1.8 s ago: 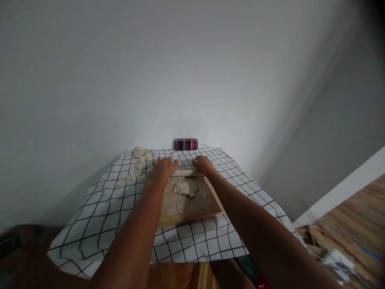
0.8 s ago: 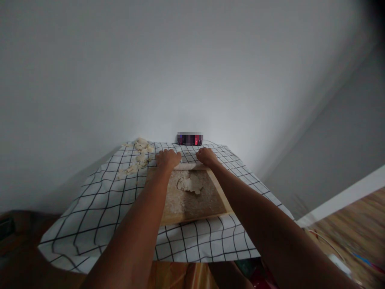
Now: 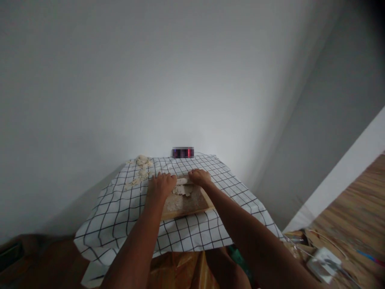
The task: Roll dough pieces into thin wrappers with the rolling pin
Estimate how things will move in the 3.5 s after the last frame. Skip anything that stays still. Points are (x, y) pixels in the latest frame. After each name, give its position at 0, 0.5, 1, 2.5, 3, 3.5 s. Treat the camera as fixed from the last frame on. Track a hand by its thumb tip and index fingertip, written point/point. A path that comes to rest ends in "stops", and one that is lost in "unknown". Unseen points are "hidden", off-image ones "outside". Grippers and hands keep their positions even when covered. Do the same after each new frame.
light wooden rolling pin: (182, 181) (181, 184) (181, 185) (187, 171) stops
small dough scrap: hidden hidden hidden (159, 180) (147, 184) (149, 179)
left hand: (172, 177)/(171, 179) (171, 183)/(172, 182) (169, 182)/(169, 187) (159, 177)/(156, 184) (144, 180)/(143, 184) (157, 179)/(157, 182)
right hand: (191, 172)/(191, 175) (192, 177)/(192, 181) (193, 179)/(193, 185) (207, 171)/(200, 181) stops

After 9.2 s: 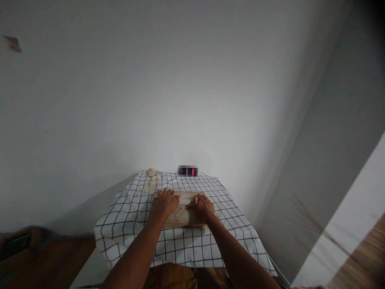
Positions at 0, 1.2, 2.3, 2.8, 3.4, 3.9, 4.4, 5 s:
right hand: (197, 198)/(195, 202) (197, 198)/(195, 201) (197, 191)/(196, 195) (197, 195)/(195, 199) (198, 199)/(196, 203) (197, 190)/(197, 194) (196, 186)/(198, 188) (196, 188)/(196, 193)

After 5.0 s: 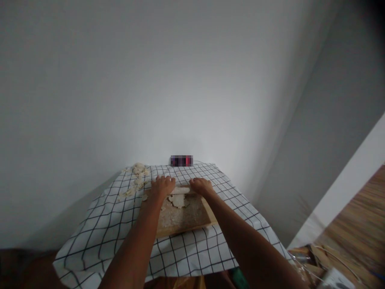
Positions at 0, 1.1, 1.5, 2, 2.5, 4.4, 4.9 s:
light wooden rolling pin: (182, 190) (181, 189) (181, 190) (183, 195) (183, 194) (183, 195) (183, 202)
left hand: (172, 179)/(171, 181) (171, 176)/(169, 179) (172, 179)/(170, 181) (170, 192)/(170, 192) (171, 192)/(171, 192) (173, 194)/(173, 193) (170, 201)/(174, 195)
right hand: (192, 181)/(193, 185) (192, 179)/(193, 181) (193, 180)/(193, 184) (195, 189)/(194, 190) (196, 187)/(194, 190) (196, 190)/(194, 193) (197, 197)/(194, 201)

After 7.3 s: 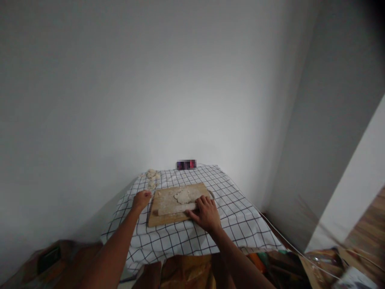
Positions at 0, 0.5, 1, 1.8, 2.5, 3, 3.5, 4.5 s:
light wooden rolling pin: (181, 209) (181, 209) (181, 208) (185, 193) (183, 190) (184, 194) (184, 196) (183, 189)
right hand: (187, 211)/(195, 206) (187, 211)/(195, 206) (187, 210)/(195, 206) (193, 184)/(192, 186) (190, 180)/(191, 183) (193, 188)/(193, 189) (193, 191)/(193, 193) (191, 179)/(194, 182)

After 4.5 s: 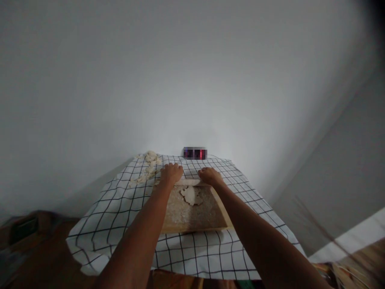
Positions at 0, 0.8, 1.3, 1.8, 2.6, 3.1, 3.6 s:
light wooden rolling pin: (189, 182) (191, 187) (191, 191) (190, 194) (192, 193) (191, 186) (189, 183)
left hand: (180, 166)/(178, 169) (179, 179)/(178, 175) unknown
right hand: (201, 171)/(202, 175) (204, 179)/(203, 184) (205, 184)/(205, 189) (205, 187)/(205, 193) (205, 185)/(203, 190) (202, 174)/(203, 180) (201, 167)/(200, 172)

